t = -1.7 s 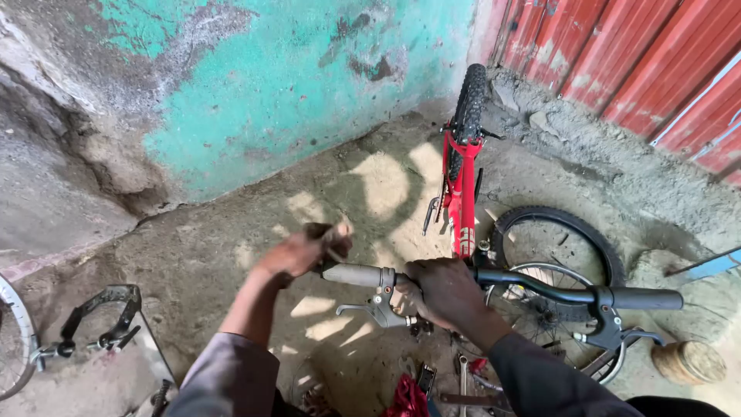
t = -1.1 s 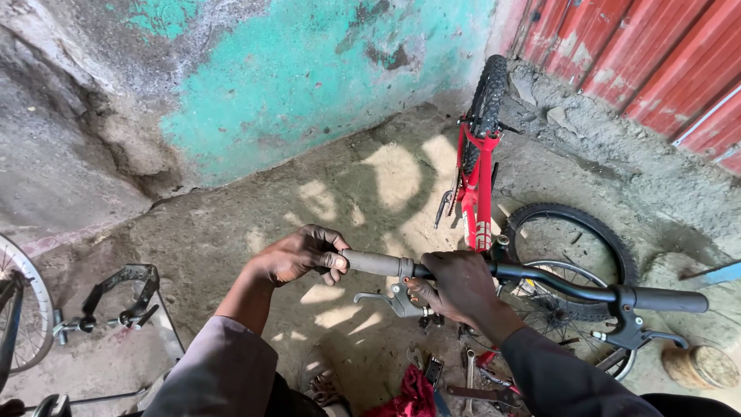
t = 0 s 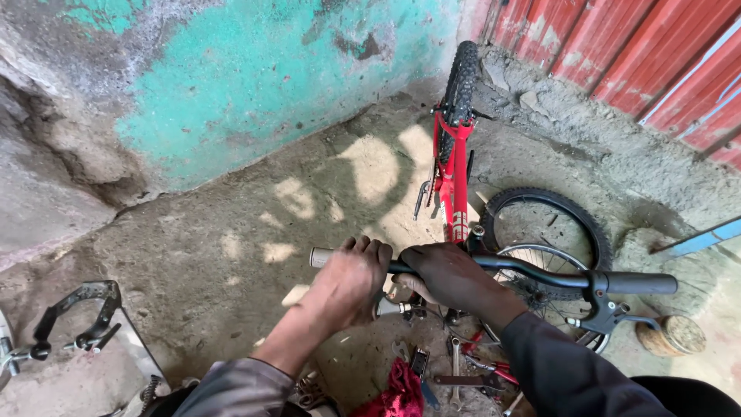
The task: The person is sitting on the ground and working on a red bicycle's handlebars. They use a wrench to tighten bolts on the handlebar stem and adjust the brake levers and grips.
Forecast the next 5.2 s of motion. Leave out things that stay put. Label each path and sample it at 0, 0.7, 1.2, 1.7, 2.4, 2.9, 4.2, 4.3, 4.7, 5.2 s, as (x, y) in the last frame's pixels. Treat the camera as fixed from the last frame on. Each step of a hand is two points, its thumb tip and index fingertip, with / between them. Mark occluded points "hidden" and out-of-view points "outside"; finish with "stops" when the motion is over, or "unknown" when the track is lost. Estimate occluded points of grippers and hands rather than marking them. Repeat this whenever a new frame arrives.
left hand: (372, 301)/(380, 260) (371, 272)/(355, 225) (309, 185)/(324, 182) (331, 195)/(345, 219) (380, 339)/(373, 283) (384, 340)/(387, 272) (349, 204)/(325, 199) (287, 193)/(310, 204) (374, 244)/(372, 226) (404, 316)/(391, 271)
right hand: (403, 279)/(412, 269) (403, 282)/(412, 268) (413, 279)/(409, 269) (413, 279)/(414, 273) (409, 284)/(410, 278) (406, 285)/(408, 276) (411, 283)/(404, 283) (414, 273)/(407, 268) (416, 280)/(407, 271) (418, 275)/(420, 273)

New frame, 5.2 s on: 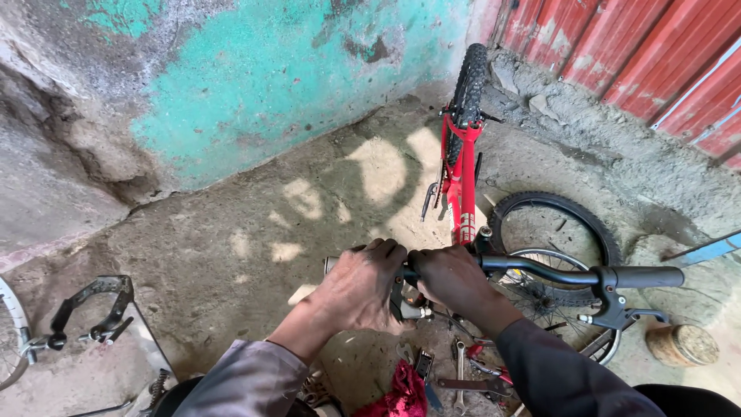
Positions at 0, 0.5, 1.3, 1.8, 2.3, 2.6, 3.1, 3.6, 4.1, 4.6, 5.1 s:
red bicycle: (464, 225) (467, 223) (493, 253) (509, 270) (501, 259) (498, 254) (495, 257) (498, 260) (500, 259) (495, 249) (526, 194)
left hand: (411, 315)/(399, 270) (406, 326)/(398, 268) (399, 330)/(398, 267) (379, 314)/(378, 355) (391, 279)/(387, 275) (388, 273)/(388, 273) (388, 273)/(391, 271) (397, 275)/(396, 281) (392, 273)/(387, 273) (391, 265)/(395, 254) (374, 207)/(390, 190)
right hand: (424, 276)/(426, 274) (419, 277)/(419, 268) (665, 295)/(661, 292) outside/(673, 347) (614, 318)/(594, 305) (602, 314)/(592, 308) (605, 315)/(593, 309) (615, 312)/(600, 305) (614, 313)/(599, 306) (618, 298)/(597, 284) (737, 264)/(687, 239)

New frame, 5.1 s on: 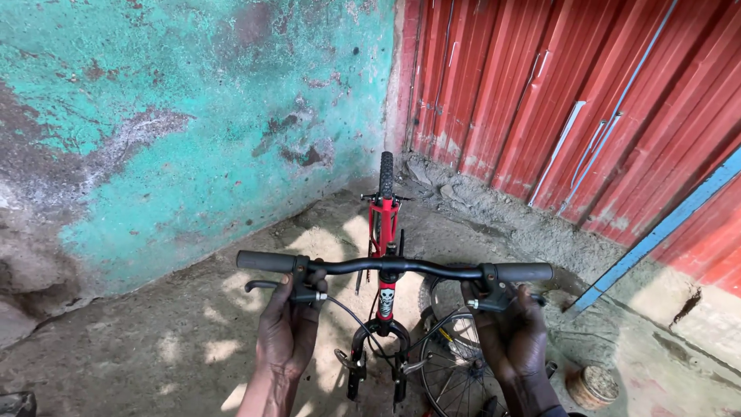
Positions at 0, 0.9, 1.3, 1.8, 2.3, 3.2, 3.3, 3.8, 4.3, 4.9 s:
red bicycle: (386, 255) (387, 260) (389, 265) (388, 296) (383, 302) stops
left hand: (289, 278)/(304, 265) (301, 287)/(303, 276) (301, 296)/(297, 292) (310, 323)/(306, 325) (303, 325)/(298, 334) (303, 328)/(299, 337) (304, 327)/(300, 336) (303, 330)/(298, 327) (299, 326)/(297, 336) outside/(306, 411)
right hand: (523, 288)/(500, 277) (498, 298)/(493, 285) (487, 301)/(485, 289) (479, 334)/(482, 324) (472, 340)/(476, 333) (475, 341)/(476, 334) (475, 342)/(475, 333) (474, 346)/(476, 338) (479, 348)/(480, 341) outside

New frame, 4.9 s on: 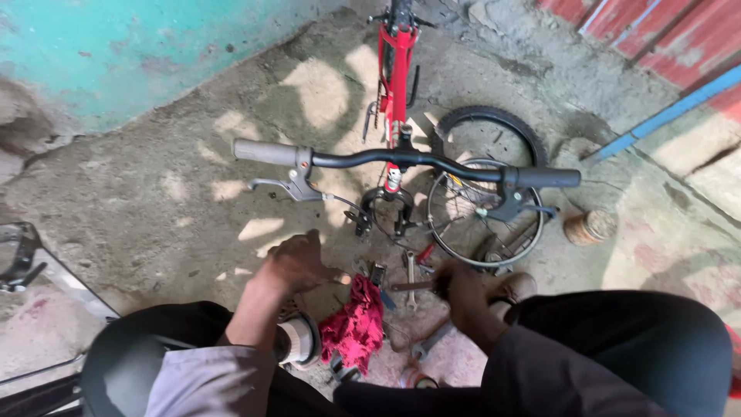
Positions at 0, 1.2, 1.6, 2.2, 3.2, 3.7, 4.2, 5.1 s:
red bicycle: (398, 133) (381, 127) (369, 122) (393, 137) (408, 138) (399, 135) (399, 139) (393, 138)
folding hex key multi-tool: (376, 273) hidden (370, 289) (586, 237) (561, 188) (560, 189) (562, 189) (573, 181)
left hand: (350, 276)/(318, 245) (292, 160)/(286, 167) (283, 145)/(283, 161) (296, 165)/(300, 163) (505, 235)/(511, 167) (501, 231)/(513, 168) (530, 278)/(504, 259) (305, 135)/(296, 169)

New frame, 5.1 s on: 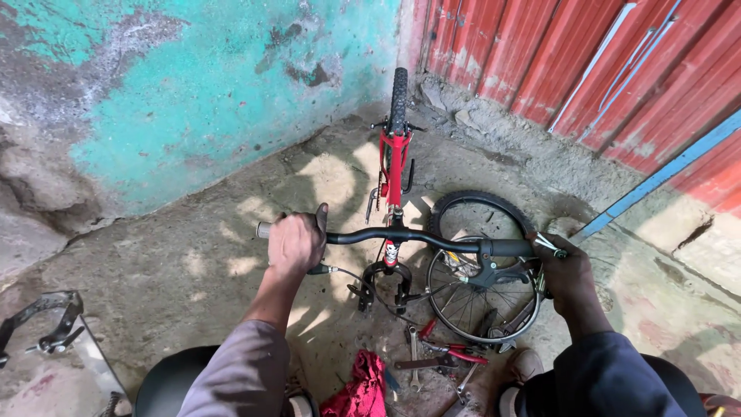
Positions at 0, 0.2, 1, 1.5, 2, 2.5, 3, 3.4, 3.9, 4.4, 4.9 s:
folding hex key multi-tool: (549, 248) (547, 248) (549, 273) (516, 278) (504, 298) (527, 288) (537, 286) (504, 293) (462, 311) (459, 291) (465, 303)
left hand: (324, 211)/(315, 238) (324, 207)/(314, 239) (291, 214)/(268, 209) (389, 250)/(382, 239) (428, 278)/(425, 271) (324, 200)/(318, 213) (329, 205)/(319, 225) (373, 229)/(377, 226) (448, 289)/(457, 280) (448, 295)/(451, 274) (452, 299)/(447, 296)
right hand: (531, 241)/(530, 233) (532, 241)/(531, 235) (544, 244)/(543, 247) (501, 266)/(495, 285) (526, 248)/(489, 267) (531, 249)/(516, 259) (542, 247)/(527, 257) (552, 245)/(478, 252) (469, 289)/(459, 285) (454, 288)/(453, 290) (474, 270)/(458, 279)

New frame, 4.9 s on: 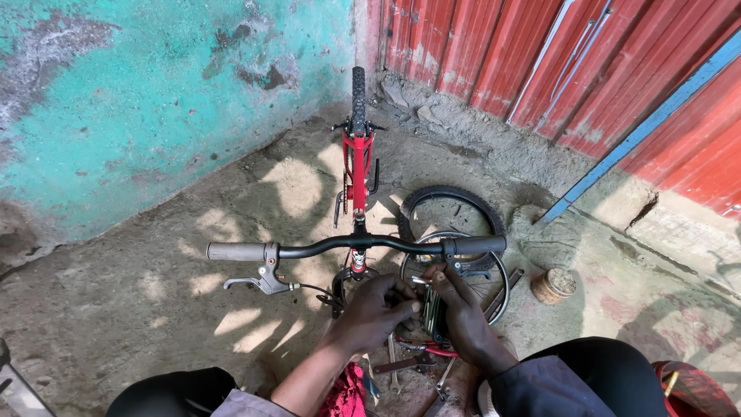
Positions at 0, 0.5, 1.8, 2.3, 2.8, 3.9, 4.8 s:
folding hex key multi-tool: (432, 308) (425, 315) (425, 318) (426, 310) (433, 305) (434, 292) (472, 268)
left hand: (419, 305)/(414, 303) (426, 310)/(428, 303) (406, 290)/(406, 276) (412, 293)/(409, 288) (406, 300)/(413, 297) (413, 272)/(419, 290) (452, 263)/(447, 262)
right hand: (438, 274)/(423, 284) (435, 276)/(421, 284) (419, 285)/(412, 283) (424, 286)/(419, 285) (412, 310)/(416, 303) (436, 301)/(428, 282) (471, 275)/(466, 261)

